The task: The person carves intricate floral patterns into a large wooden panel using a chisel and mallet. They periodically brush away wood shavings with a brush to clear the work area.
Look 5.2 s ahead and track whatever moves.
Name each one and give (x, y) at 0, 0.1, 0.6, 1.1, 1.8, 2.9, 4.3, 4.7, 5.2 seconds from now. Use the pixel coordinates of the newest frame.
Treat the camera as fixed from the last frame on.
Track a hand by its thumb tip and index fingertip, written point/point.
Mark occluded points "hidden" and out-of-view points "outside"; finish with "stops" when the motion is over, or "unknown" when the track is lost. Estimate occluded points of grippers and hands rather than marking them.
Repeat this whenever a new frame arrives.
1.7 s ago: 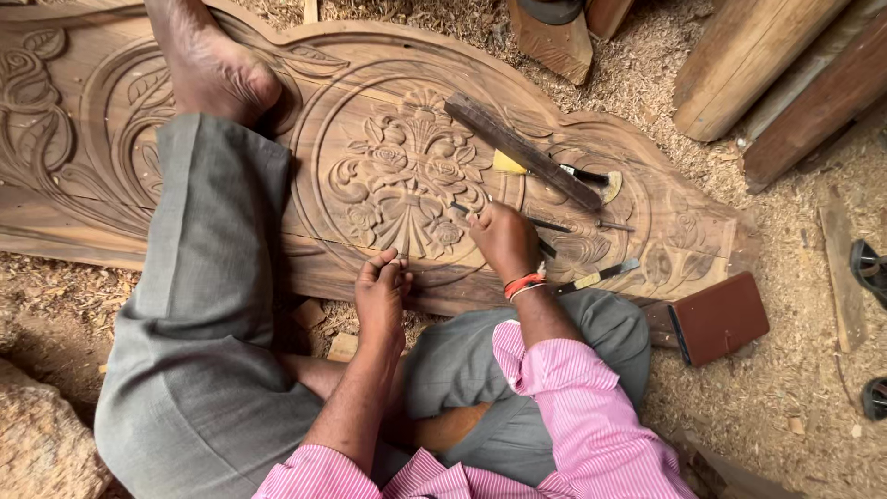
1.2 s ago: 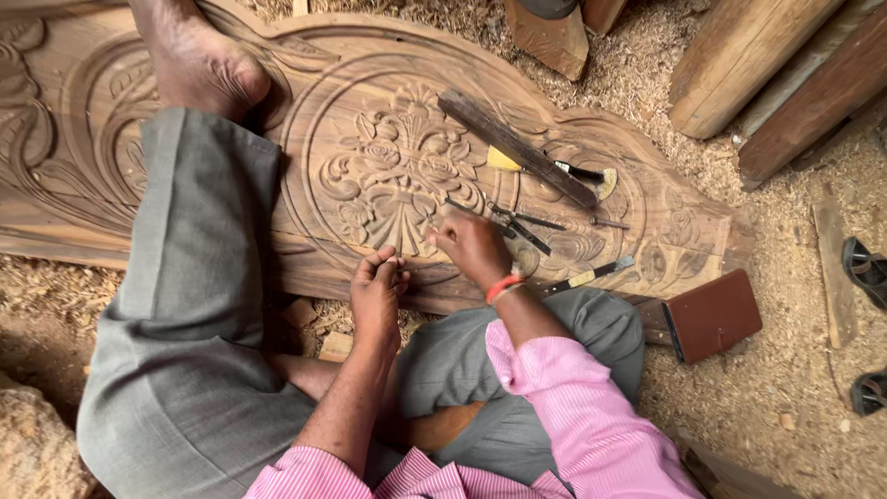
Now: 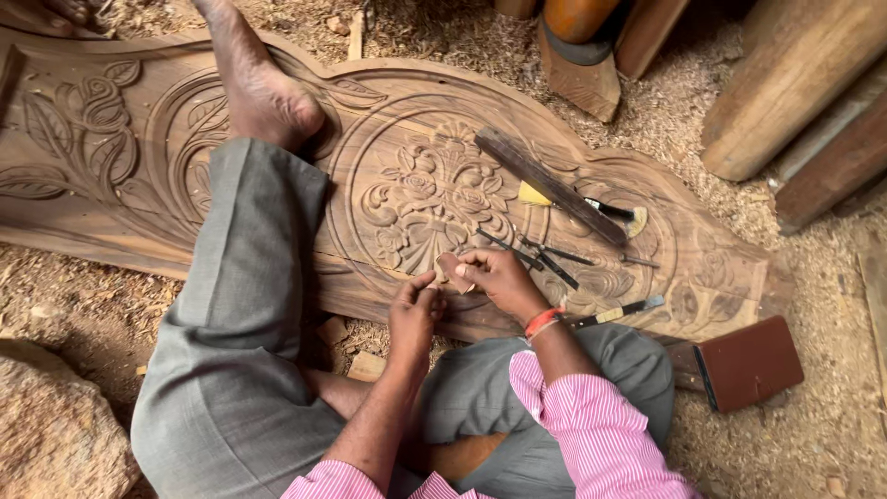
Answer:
small folded piece of sandpaper: (453, 272) (447, 275) (448, 285) (439, 283) (444, 267) (433, 216) (458, 217) (446, 225) (456, 228)
right hand: (460, 264)/(459, 268) (453, 273)/(449, 276) (451, 282)/(447, 277) (448, 284)/(442, 274) (446, 263)/(449, 269) (438, 215)/(447, 219) (463, 217)/(467, 218) (449, 227)/(455, 229) (461, 229)/(467, 234)

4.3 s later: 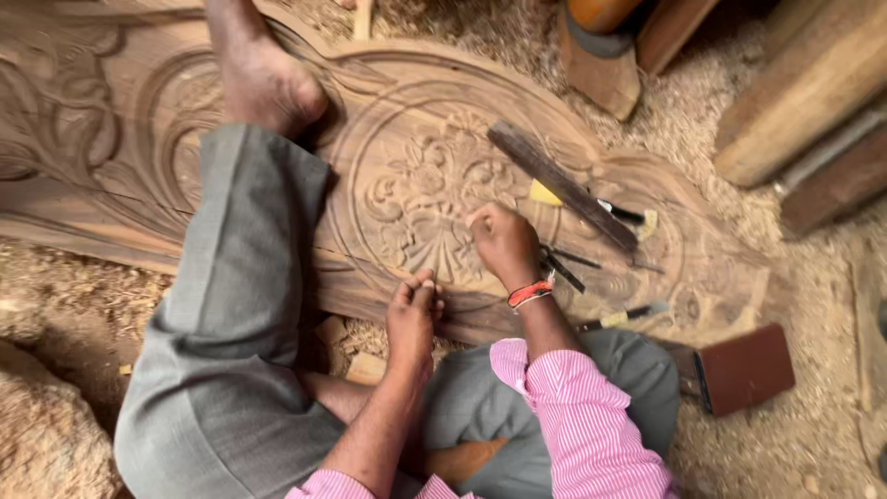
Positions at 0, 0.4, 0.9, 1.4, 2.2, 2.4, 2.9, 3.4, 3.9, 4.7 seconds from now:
small folded piece of sandpaper: (468, 222) (455, 229) (465, 232) (465, 228) (455, 226) (457, 226) (461, 224) (459, 241) (462, 240) (467, 240)
right hand: (474, 222)/(477, 223) (459, 232)/(464, 234) (471, 234)/(476, 239) (476, 236)/(481, 238) (471, 239)/(475, 229) (484, 240)/(486, 232) (475, 233)/(478, 225) (466, 248)/(470, 250) stops

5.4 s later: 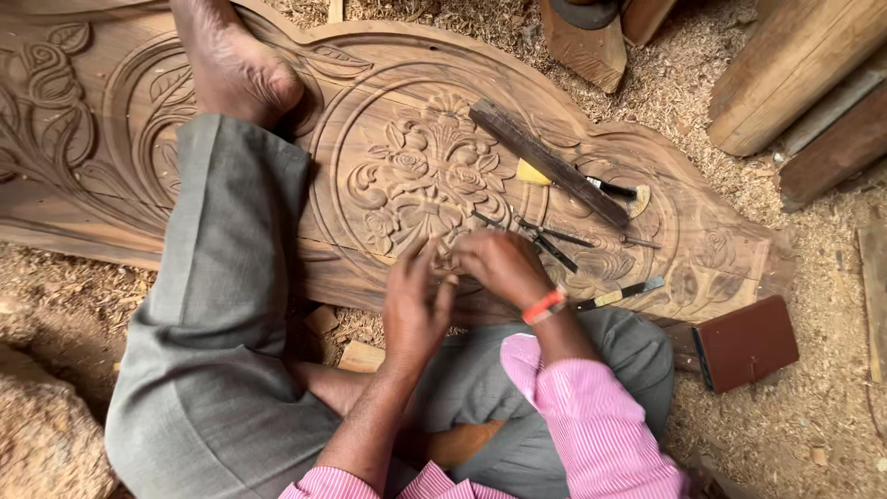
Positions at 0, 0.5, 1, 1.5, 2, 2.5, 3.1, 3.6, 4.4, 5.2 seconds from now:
small folded piece of sandpaper: (443, 258) (412, 226) (387, 200) (391, 201) (394, 202) (393, 197) (390, 225) (479, 255) (517, 218) (514, 214)
thin dark metal chisel: (496, 226) (496, 226) (496, 226) (496, 226) (496, 226) (496, 226) (496, 226) (496, 226) (528, 275) (495, 284)
left hand: (445, 283)/(430, 245) (439, 267)/(431, 269) (399, 242)/(396, 210) (400, 240)/(406, 215) (407, 238)/(399, 224) (409, 238)/(408, 221) (416, 239)/(412, 232) (472, 263)/(472, 259) (505, 283)/(504, 266) (470, 272)/(464, 246)
right hand: (452, 254)/(456, 252) (525, 262)/(529, 236) (530, 244)/(534, 224) (518, 252)/(521, 232) (520, 253)/(521, 235) (513, 252)/(516, 236) (504, 251)/(505, 247) (491, 269)/(482, 255) (517, 220)/(520, 216) (516, 217)/(513, 214)

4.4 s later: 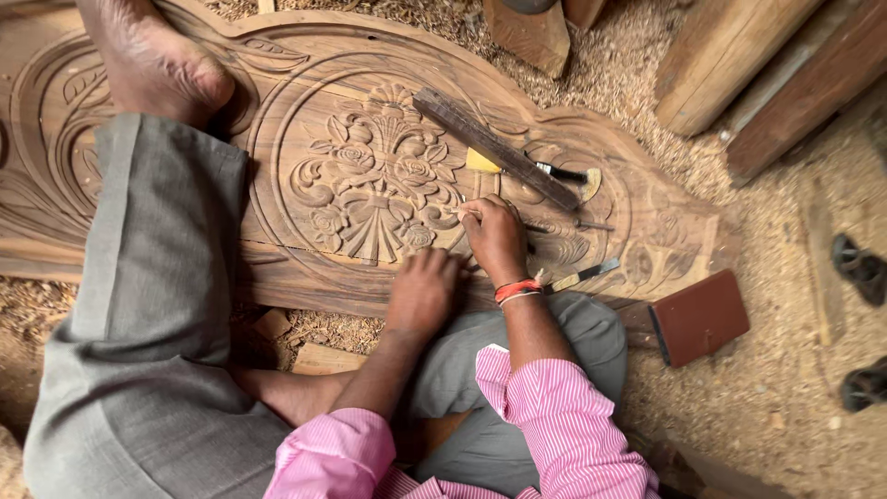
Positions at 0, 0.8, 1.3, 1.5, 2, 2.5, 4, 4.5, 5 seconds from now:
small folded piece of sandpaper: (463, 211) (460, 207) (458, 223) (454, 215) (467, 223) (455, 217) (455, 213) (428, 198) (434, 218)
thin dark metal chisel: (473, 268) (454, 277) stops
left hand: (453, 277)/(452, 260) (417, 268)/(409, 241) (417, 267)/(408, 239) stops
right hand: (463, 213)/(466, 209) (462, 210)/(459, 207) (461, 222)/(461, 221) (461, 219)/(466, 223) (461, 223)/(466, 222) (454, 225)/(461, 224) (454, 215)/(461, 217) (437, 205)/(437, 200) (432, 215)/(436, 214)

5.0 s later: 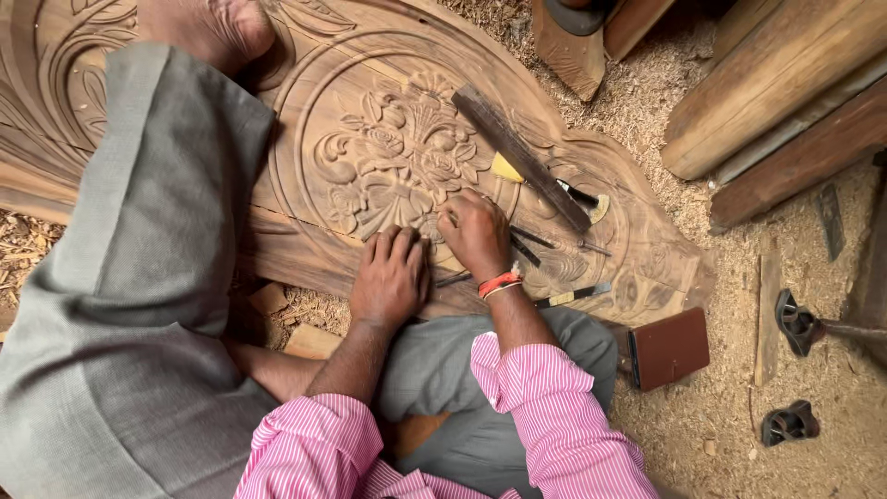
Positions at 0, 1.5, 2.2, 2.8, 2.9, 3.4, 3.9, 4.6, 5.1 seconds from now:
small folded piece of sandpaper: (446, 212) (426, 216) (427, 208) (428, 209) (433, 214) (443, 197) (414, 187) (429, 185) (430, 182)
left hand: (427, 256)/(421, 230) (373, 224)/(356, 197) stops
right hand: (445, 209)/(448, 209) (425, 222)/(426, 218) (429, 213)/(432, 209) (429, 215)/(431, 212) (436, 218)/(440, 216) (449, 195)/(449, 200) (416, 180)/(415, 189) (433, 183)/(429, 173) (433, 182)/(428, 177)

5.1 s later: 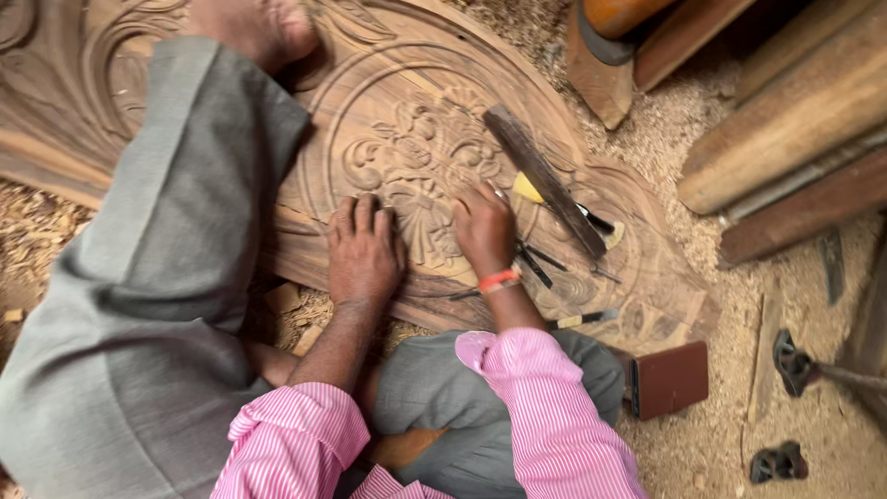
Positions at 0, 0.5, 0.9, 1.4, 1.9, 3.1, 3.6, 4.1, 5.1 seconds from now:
small folded piece of sandpaper: (455, 202) (440, 190) (439, 193) (408, 179) (423, 178) (395, 160) (404, 178) (396, 165) (399, 165)
right hand: (457, 202)/(452, 197) (452, 191)/(448, 190) (444, 194)/(442, 190) (417, 182)/(416, 178) (420, 180)/(418, 181) (406, 171)/(400, 164) (410, 180)/(406, 175) (403, 176)/(393, 168) (405, 176)/(402, 174)

